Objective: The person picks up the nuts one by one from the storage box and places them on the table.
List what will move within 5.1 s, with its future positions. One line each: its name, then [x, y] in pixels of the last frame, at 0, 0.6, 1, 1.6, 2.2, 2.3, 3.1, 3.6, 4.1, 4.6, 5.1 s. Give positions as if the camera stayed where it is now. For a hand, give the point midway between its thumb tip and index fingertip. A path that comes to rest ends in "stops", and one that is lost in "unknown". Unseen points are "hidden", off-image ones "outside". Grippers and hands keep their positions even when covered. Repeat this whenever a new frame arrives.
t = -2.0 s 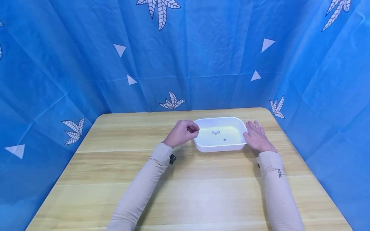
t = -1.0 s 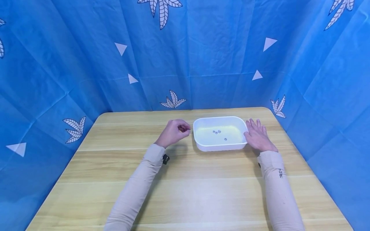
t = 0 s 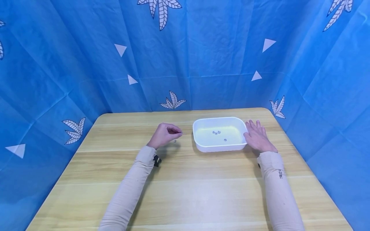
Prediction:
small metal nut: [182, 133] [175, 137] [172, 139] stops
left hand: [179, 134] [173, 137] [170, 140] [170, 142] [171, 142] [171, 142] [170, 143] [168, 142] [175, 135] [187, 133] [198, 133]

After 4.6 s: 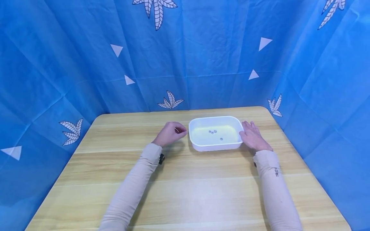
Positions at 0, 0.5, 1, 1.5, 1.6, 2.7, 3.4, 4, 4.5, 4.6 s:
left hand: [185, 133] [196, 132] [201, 133] [203, 133] [203, 133] [207, 133] stops

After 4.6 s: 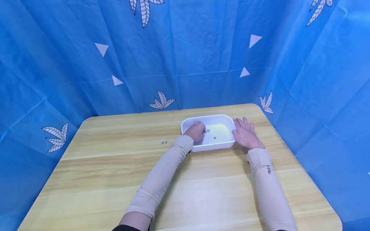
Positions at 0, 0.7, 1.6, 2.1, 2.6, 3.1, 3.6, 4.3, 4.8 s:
small metal nut: [204, 132] [203, 133] hidden hidden hidden hidden [206, 132] [203, 135] [194, 133]
left hand: [202, 134] [201, 135] [202, 137] [201, 137] [202, 138] [206, 135] [204, 135] [201, 136] [193, 134]

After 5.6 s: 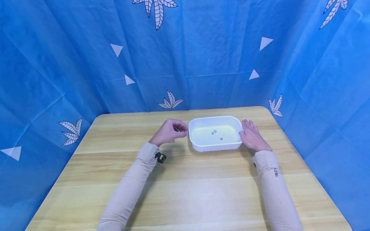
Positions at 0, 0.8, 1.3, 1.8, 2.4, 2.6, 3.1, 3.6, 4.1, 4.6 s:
small metal nut: [187, 132] [172, 135] [166, 138] [167, 141] stops
left hand: [185, 132] [170, 136] [164, 138] [165, 143] [166, 143] [165, 143] [165, 143] [165, 143] [166, 136] [181, 127]

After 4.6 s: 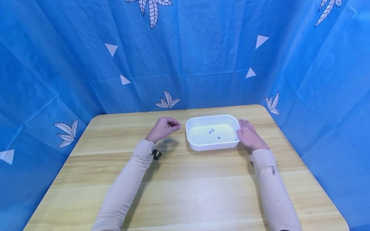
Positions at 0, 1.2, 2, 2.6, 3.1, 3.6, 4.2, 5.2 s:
small metal nut: [210, 132] [210, 132] [210, 132] hidden hidden hidden [209, 135] [202, 133]
left hand: [178, 127] [206, 135] [209, 133] [208, 137] [207, 137] [207, 140] [206, 137] [201, 133]

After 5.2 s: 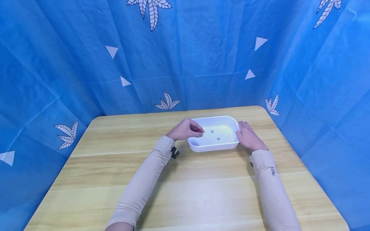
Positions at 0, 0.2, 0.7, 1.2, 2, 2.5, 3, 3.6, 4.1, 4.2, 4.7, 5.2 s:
small metal nut: [202, 134] [200, 133] [193, 132] [184, 133] [167, 137] [161, 141] stops
left hand: [201, 135] [198, 134] [191, 133] [183, 133] [165, 137] [158, 142] [160, 144] [160, 144] [160, 144] [160, 144] [162, 137] [173, 135]

